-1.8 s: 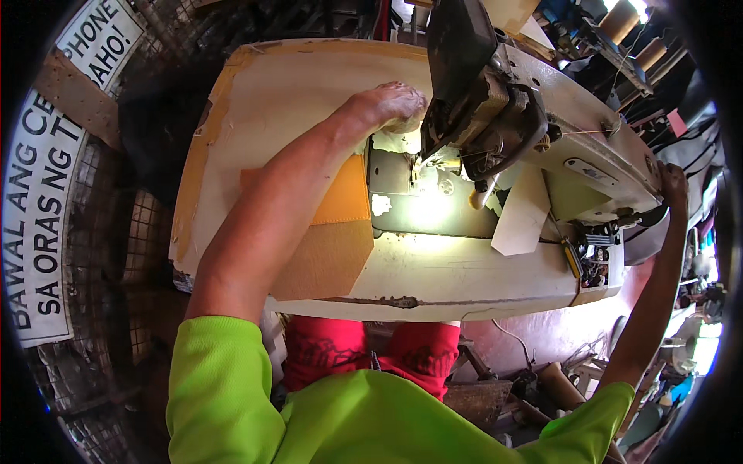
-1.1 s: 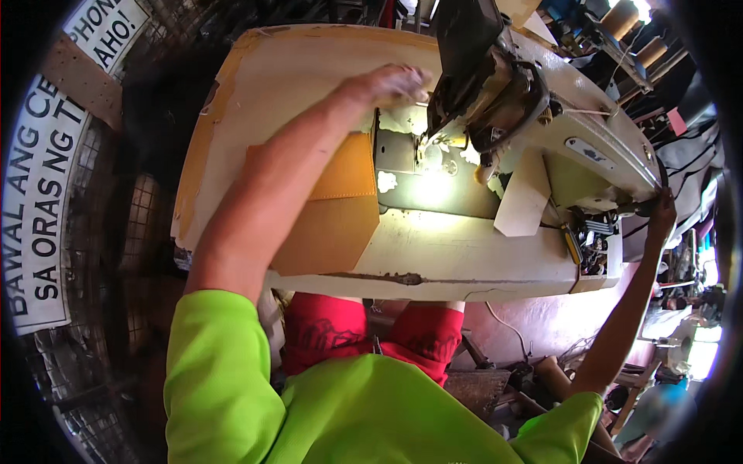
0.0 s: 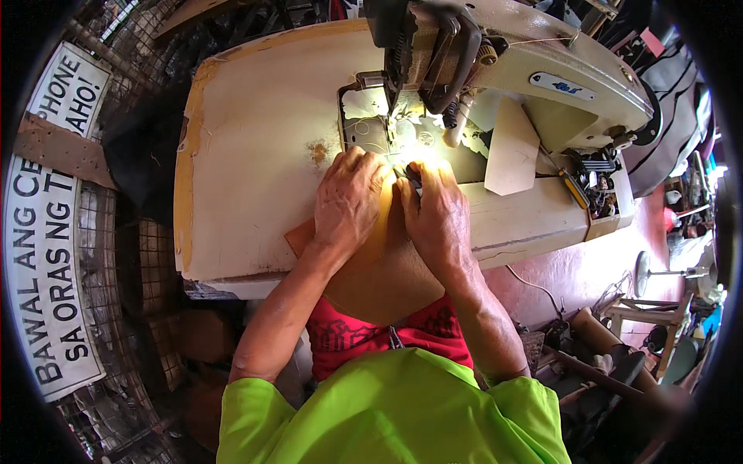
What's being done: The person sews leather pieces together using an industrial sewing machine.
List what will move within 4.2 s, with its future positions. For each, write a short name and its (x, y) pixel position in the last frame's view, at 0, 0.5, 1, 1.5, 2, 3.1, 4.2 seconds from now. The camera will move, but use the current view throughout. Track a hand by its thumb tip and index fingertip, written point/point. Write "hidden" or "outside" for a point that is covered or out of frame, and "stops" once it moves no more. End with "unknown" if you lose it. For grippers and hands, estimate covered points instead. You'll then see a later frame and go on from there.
orange leather piece with stitched fold: (381, 253) (375, 252) (364, 258) (359, 258) (365, 243) (264, 203) (342, 205)
black thread snips: (412, 177) (420, 170) (468, 264) (379, 242) (337, 293) (520, 252) (407, 288)
left hand: (382, 168)/(379, 167) (353, 147)/(353, 149) (265, 310)/(264, 303) (340, 293)/(343, 295) (333, 304)/(337, 296) (249, 300)/(241, 275) (359, 251)/(352, 253)
right hand: (406, 184)/(418, 172) (410, 180)/(420, 165) (451, 262)/(465, 234) (365, 251)/(366, 226) (354, 299)/(336, 282) (513, 260)/(521, 239) (399, 297)/(411, 271)

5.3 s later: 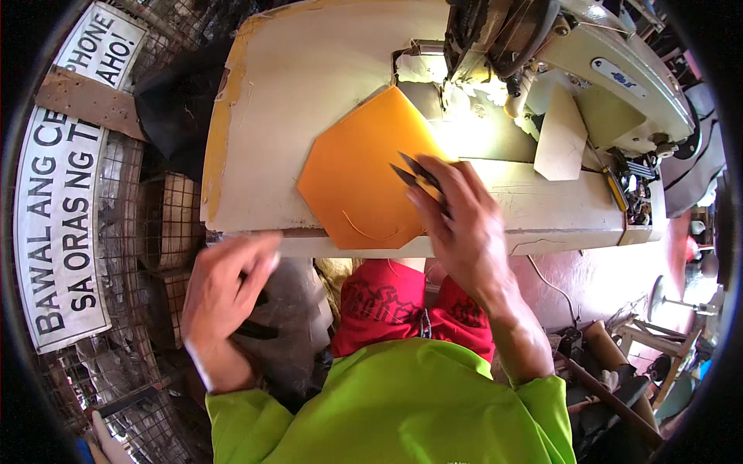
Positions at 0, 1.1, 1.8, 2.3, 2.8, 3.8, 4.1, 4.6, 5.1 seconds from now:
orange leather piece with stitched fold: (371, 172) (440, 219) (432, 218) (424, 223) (227, 238) hidden hidden hidden hidden
black thread snips: (423, 182) (437, 154) hidden hidden hidden hidden (596, 194) stops
left hand: (272, 256)/(273, 241) (415, 123)/(408, 124) (383, 125)/(381, 129) (390, 294)/(392, 278) (216, 296)/(231, 288) (245, 297)/(233, 291) (238, 296)/(233, 293) (231, 294)/(227, 299) (208, 290)/(207, 286)
right hand: (420, 196)/(431, 165) (429, 158)/(447, 152) (449, 139)/(454, 137) (484, 148)/(480, 133) (598, 166)/(607, 156) (515, 239)/(519, 219) (414, 250)/(417, 235) (396, 317)/(393, 305) (441, 272)/(439, 258)

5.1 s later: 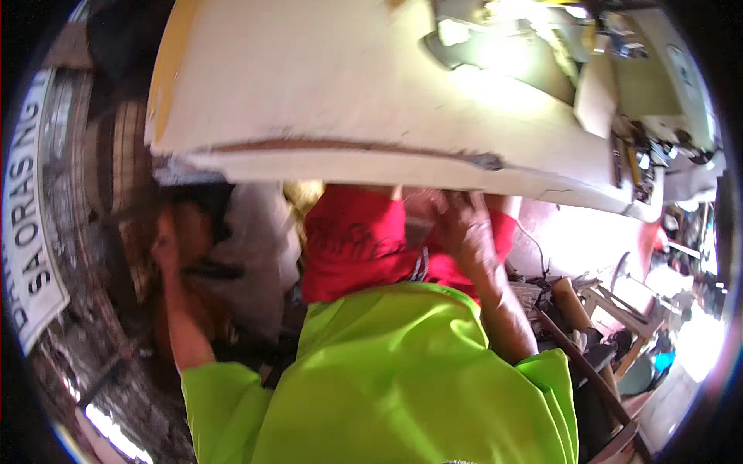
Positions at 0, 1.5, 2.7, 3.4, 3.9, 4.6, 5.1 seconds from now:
orange leather piece with angled flap: (180, 232) (342, 73) (334, 62) (337, 63) (328, 73) (327, 80) (334, 82)
beige cardboard template: (596, 96) (458, 75) (444, 55) (443, 57) (439, 62) (446, 55) (444, 57)
left hand: (165, 229)/(164, 225) (393, 10)/outside (405, 33)/outside (401, 37)/outside (399, 29)/outside (405, 31)/outside (407, 30)/outside
right hand: (440, 206)/(440, 190) (457, 178)/(452, 122) (431, 151)/(422, 107) (430, 150)/(426, 102) (422, 154)/(426, 91) (409, 168)/(413, 111) (451, 163)/(438, 100)

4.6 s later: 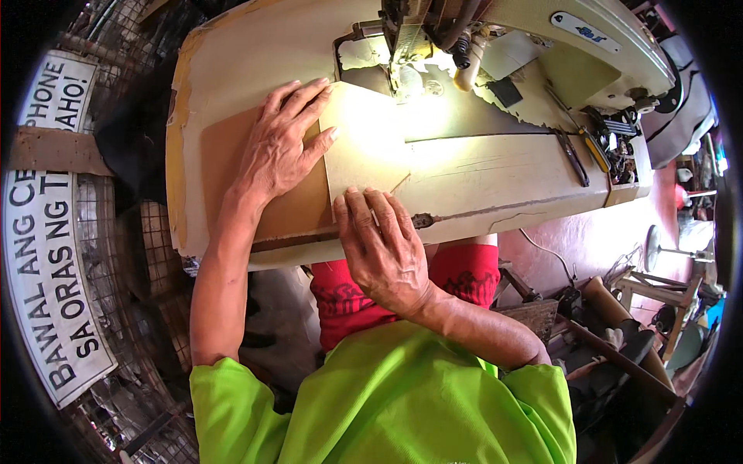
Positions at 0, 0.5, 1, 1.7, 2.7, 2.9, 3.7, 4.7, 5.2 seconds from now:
orange leather piece with angled flap: (290, 186) (296, 186) (286, 181) (282, 166) (301, 159) (303, 160) (301, 158) (299, 148) (300, 162)
beige cardboard template: (366, 142) (359, 148) (347, 157) (348, 148) (345, 152) (343, 153) (345, 157) (342, 163) (342, 164)
left hand: (333, 130)/(328, 92) (334, 129)/(326, 90) (336, 126)/(330, 89) (242, 154)/(223, 114) (304, 178)/(295, 118) (303, 183)/(296, 124) (330, 202)/(322, 132) (323, 183)/(323, 129) (277, 153)/(260, 116)
right hand: (358, 243)/(345, 201) (385, 232)/(359, 189) (361, 200)/(345, 143) (363, 209)/(341, 93) (364, 202)/(337, 96) (364, 206)/(341, 95) (363, 200)/(341, 91) (341, 204)/(319, 97) (340, 215)/(317, 102)

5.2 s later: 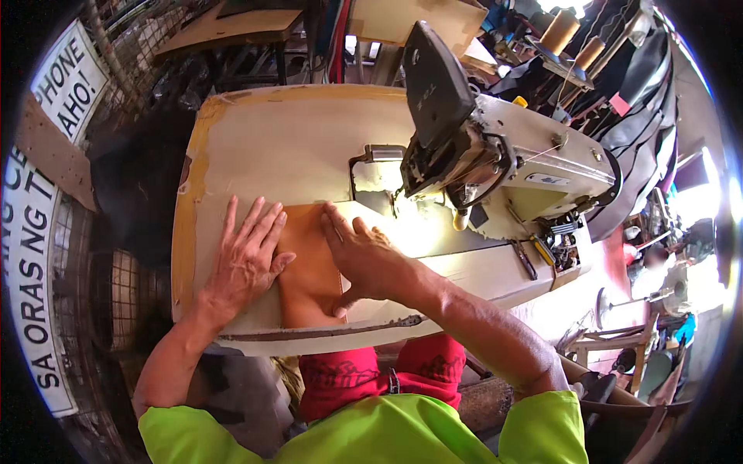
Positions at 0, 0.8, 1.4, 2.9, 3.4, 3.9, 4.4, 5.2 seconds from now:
orange leather piece with angled flap: (311, 264) (305, 252) (303, 253) (322, 284) (311, 244) (315, 244) (336, 225) (336, 215)
beige cardboard template: (354, 273) (349, 256) (347, 261) (373, 266) (502, 232) stops
left hand: (294, 254)/(280, 216) (292, 232)/(285, 204) (280, 306)/(287, 206) (331, 304)/(325, 258) (324, 259)/(296, 240) (338, 273)/(356, 258) (380, 245)/(389, 221) (380, 241)/(391, 215)
right hand: (343, 313)/(332, 214) (331, 294)/(332, 197) (337, 298)/(335, 201) (396, 278)/(398, 254) (491, 246)/(505, 228) (354, 324)/(360, 287) (401, 278)/(398, 246) (448, 277)/(452, 239)

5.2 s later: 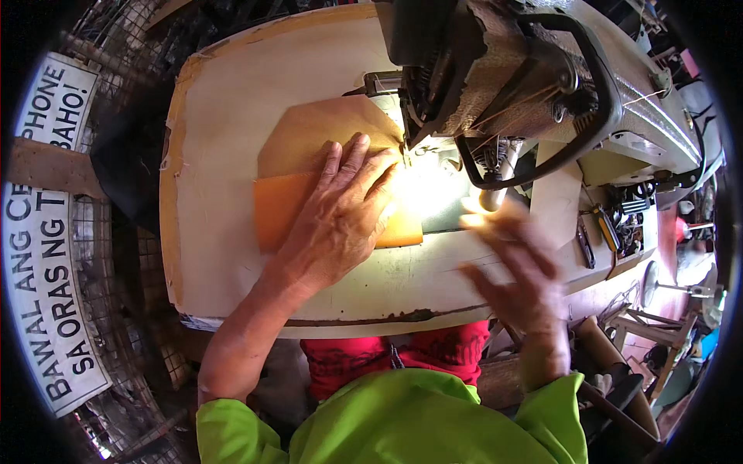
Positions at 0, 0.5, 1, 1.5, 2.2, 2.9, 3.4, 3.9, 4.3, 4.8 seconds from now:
orange leather piece with angled flap: (325, 172) (325, 169) (331, 173) (331, 176) (325, 163) (323, 128) (319, 111) stops
left hand: (386, 205)/(400, 170) (386, 195)/(398, 159) (393, 206)/(400, 162) (393, 206)/(401, 165) (393, 197)/(401, 172) (389, 159)/(389, 140) (391, 139)/(385, 118) (392, 153)/(398, 126) (388, 152)/(395, 130) (389, 154)/(394, 133)

